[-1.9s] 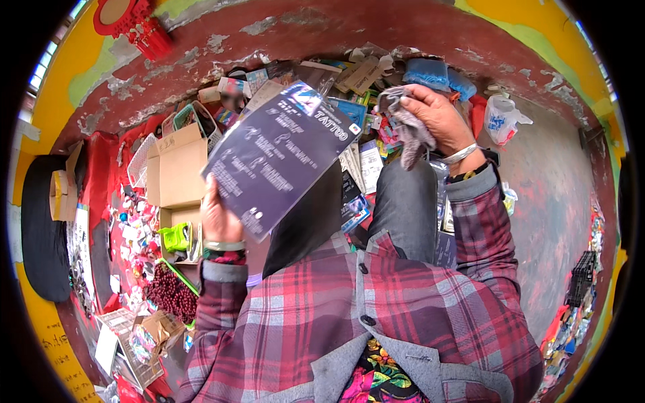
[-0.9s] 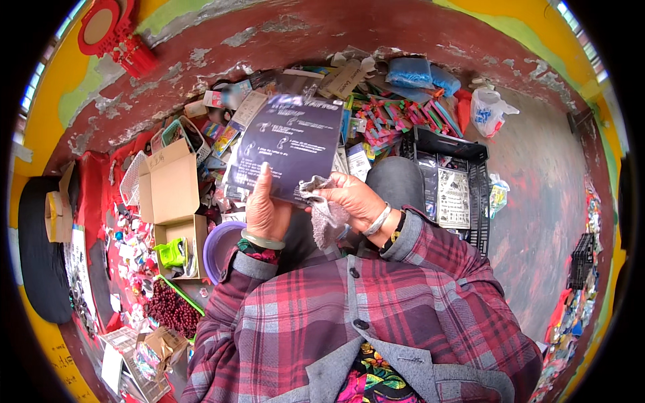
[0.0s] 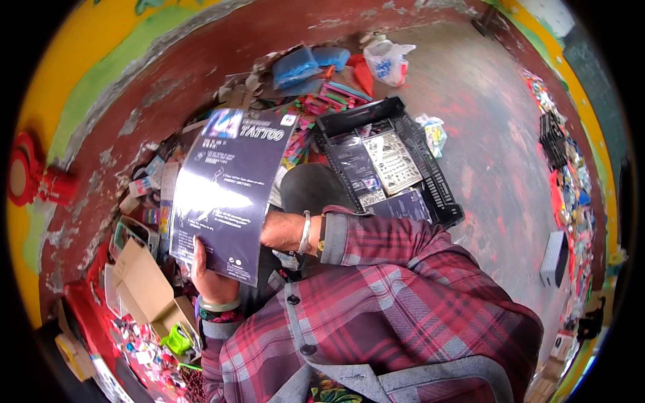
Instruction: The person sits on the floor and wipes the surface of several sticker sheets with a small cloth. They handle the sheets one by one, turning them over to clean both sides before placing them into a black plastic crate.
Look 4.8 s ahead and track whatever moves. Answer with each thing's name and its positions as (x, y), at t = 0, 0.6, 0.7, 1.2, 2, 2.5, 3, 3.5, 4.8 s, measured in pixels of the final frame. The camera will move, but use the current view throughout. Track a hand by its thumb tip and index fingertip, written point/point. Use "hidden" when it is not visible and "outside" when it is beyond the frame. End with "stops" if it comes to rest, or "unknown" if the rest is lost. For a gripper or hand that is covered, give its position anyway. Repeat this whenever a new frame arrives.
small grey cloth: hidden hidden hidden (206, 217) (212, 221) (211, 226) (212, 224) (215, 217) (260, 146)
dark-backed tattoo sticker sheet: (228, 194) (329, 153) (432, 116) (415, 202) (402, 213) (392, 221) stops
left hand: (194, 242)/(204, 222) (246, 224)/(250, 211) (258, 227)/(274, 208) (162, 224)/(182, 203) (172, 225)/(183, 208) (170, 228)/(180, 212) (172, 225)/(180, 210) (177, 231)/(184, 211) (270, 246)/(268, 247)
right hand: (237, 239)/(219, 226) (338, 183)/(328, 189) (372, 163)/(368, 176) (419, 216)/(419, 213) (404, 220)/(403, 217) (366, 214)/(365, 208) (370, 217)/(369, 212) (368, 150)/(365, 144) (259, 120)/(249, 121)

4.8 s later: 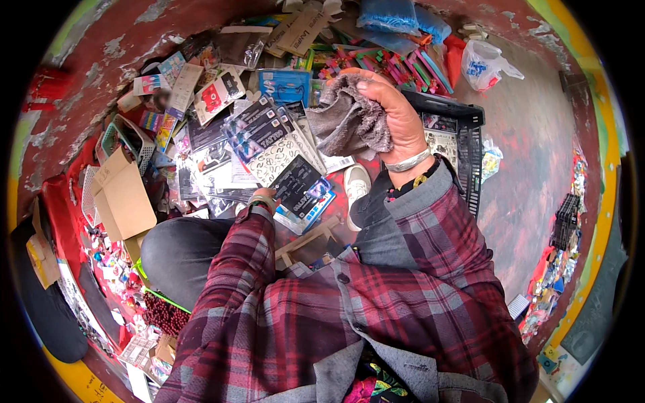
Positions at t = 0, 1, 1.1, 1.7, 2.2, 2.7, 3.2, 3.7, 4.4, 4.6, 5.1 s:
small grey cloth: (348, 121) (346, 125) (346, 125) (349, 126) (388, 105) (431, 217) (432, 193) (422, 233) (408, 230) (409, 235) (429, 228)
script-letter tattoo sticker sheet: (276, 159) (292, 152) (294, 151) (311, 136) (262, 81) (234, 309) (286, 292) (292, 252) (301, 303) (304, 310) (304, 375)
stack of tattoo sticker sheets: (256, 125) (271, 115) (272, 112) (298, 105) (190, 33) (176, 158) (351, 355) (374, 313) (340, 384) stops
left hand: (276, 190)/(273, 188) (271, 158)/(260, 158) (273, 156)/(263, 156) (309, 144)/(302, 142) (231, 75)/(229, 66) (155, 184)/(165, 166) (280, 183)/(291, 165) (245, 163)/(239, 155) (242, 255)/(224, 224) (244, 254)/(216, 225) (247, 261)/(246, 228)
right hand: (365, 86)/(347, 74) (359, 90)/(342, 82) (359, 91)/(342, 82) (362, 89)/(346, 82) (420, 73)/(407, 70) (432, 179)/(409, 143) (417, 161)/(398, 132) (412, 211)/(408, 193) (388, 208)/(385, 194) (387, 210)/(385, 200) (426, 199)/(426, 182)

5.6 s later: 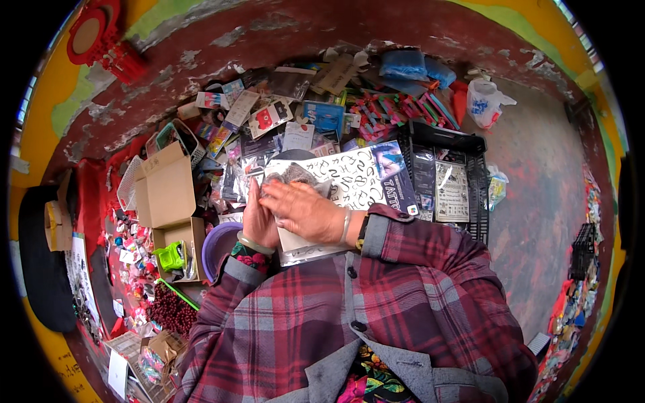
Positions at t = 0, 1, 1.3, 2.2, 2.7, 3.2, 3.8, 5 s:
small grey cloth: (302, 179) (372, 160) hidden hidden (320, 205) (398, 185) (369, 199) (286, 210)
left hand: (250, 182)/(279, 173) (287, 197)/(289, 181) (287, 197)/(288, 181) (287, 200)/(289, 184) (286, 196)/(287, 182) (287, 195)/(289, 182) (288, 196)/(289, 180) (269, 183)/(292, 178)
right hand: (283, 218)/(265, 198) (359, 189)/(342, 171) (404, 163)/(396, 146) (403, 159)/(399, 148) (317, 244)/(295, 238) (391, 218)/(377, 200) (369, 232)/(353, 219) (300, 213)/(276, 210)

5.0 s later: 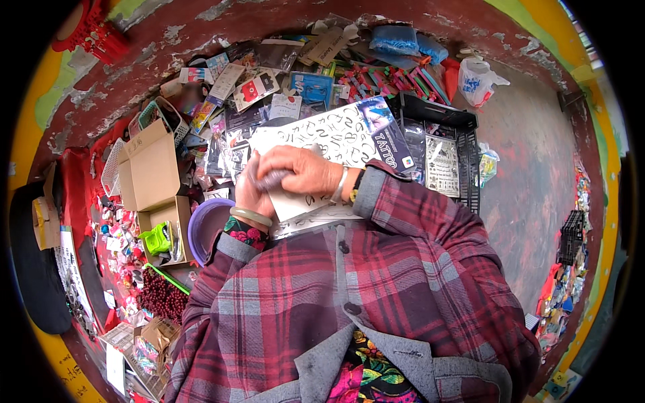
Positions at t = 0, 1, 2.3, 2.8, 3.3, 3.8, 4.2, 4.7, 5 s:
small grey cloth: (272, 178) (324, 143) (448, 136) (389, 110) (342, 144) (279, 166) (262, 138) (252, 164) (261, 126)
script-letter tattoo sticker sheet: (333, 153) (331, 157) (332, 162) (316, 151) (316, 138) (333, 150) stops
left hand: (254, 151)/(278, 145) (277, 162)/(278, 146) (283, 194)/(312, 191) (255, 184)/(243, 157) (271, 166)/(277, 153) (280, 189)/(289, 165) (277, 194)/(281, 160) (277, 194)/(279, 167) (280, 198)/(281, 161)
right hand: (287, 181)/(261, 178) (337, 167)/(320, 146) (454, 134)/(455, 118) (395, 121)/(395, 96) (353, 166)/(340, 147) (297, 191)/(277, 168) (273, 155)/(258, 138) (270, 183)/(249, 170) (268, 126)/(260, 119)

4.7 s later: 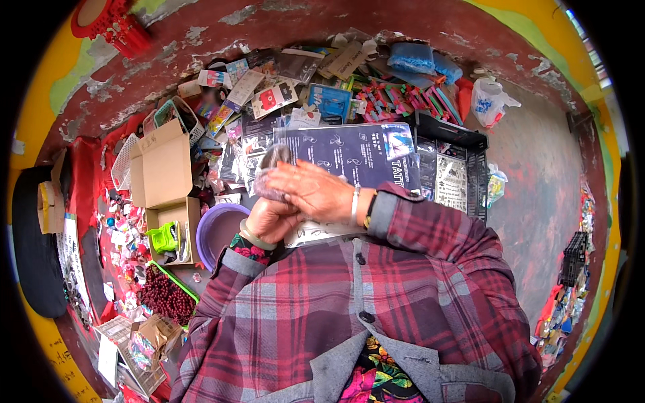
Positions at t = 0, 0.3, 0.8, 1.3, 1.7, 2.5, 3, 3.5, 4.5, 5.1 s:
small grey cloth: (272, 173) (282, 136) (293, 154) (297, 202) (330, 148) (319, 150) (386, 126) (387, 122) (332, 169) (395, 166)
script-letter tattoo sticker sheet: (346, 163) (347, 165) (345, 168) (345, 165) (342, 175) stops
left hand: (294, 205)/(297, 179) (297, 209)/(299, 173) (263, 170)/(304, 167) (256, 173)/(296, 168) (280, 179)/(299, 177) (286, 176)/(289, 159) (284, 180)/(290, 164) (285, 181)/(292, 164) (284, 179)/(289, 164) (281, 180)/(285, 164)
right hand: (288, 194)/(269, 179) (290, 137)/(282, 130) (302, 148)/(293, 138) (313, 226)/(294, 213) (338, 143)/(326, 136) (309, 179)/(304, 154) (378, 147)/(380, 128) (386, 142)/(380, 125) (346, 187)/(327, 175) (402, 193)/(388, 173)

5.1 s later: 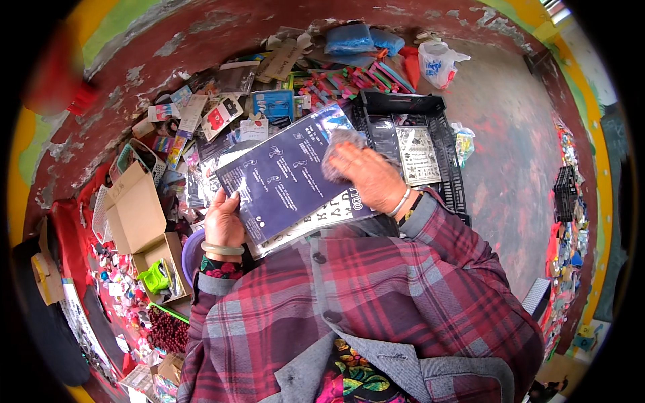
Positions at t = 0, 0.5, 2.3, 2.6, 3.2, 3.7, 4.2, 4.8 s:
small grey cloth: (341, 151) (413, 117) (288, 196) (287, 199) (301, 190) (297, 195) (293, 189) (246, 158)
script-letter tattoo sticker sheet: (294, 173) (297, 173) (308, 177) stops
left hand: (235, 195)/(236, 179) (236, 195)/(237, 177) (252, 195)/(250, 168) (254, 197)/(250, 168) (254, 195)/(253, 170) (246, 188)/(252, 172) (246, 186)/(254, 171) (218, 175)/(241, 159)
right hand: (356, 176)/(335, 160) (417, 110)/(414, 93) (248, 163)/(250, 159) (247, 163)/(248, 159) (260, 159)/(254, 153) (259, 164)/(256, 159) (256, 155)/(255, 151) (241, 189)/(231, 152)

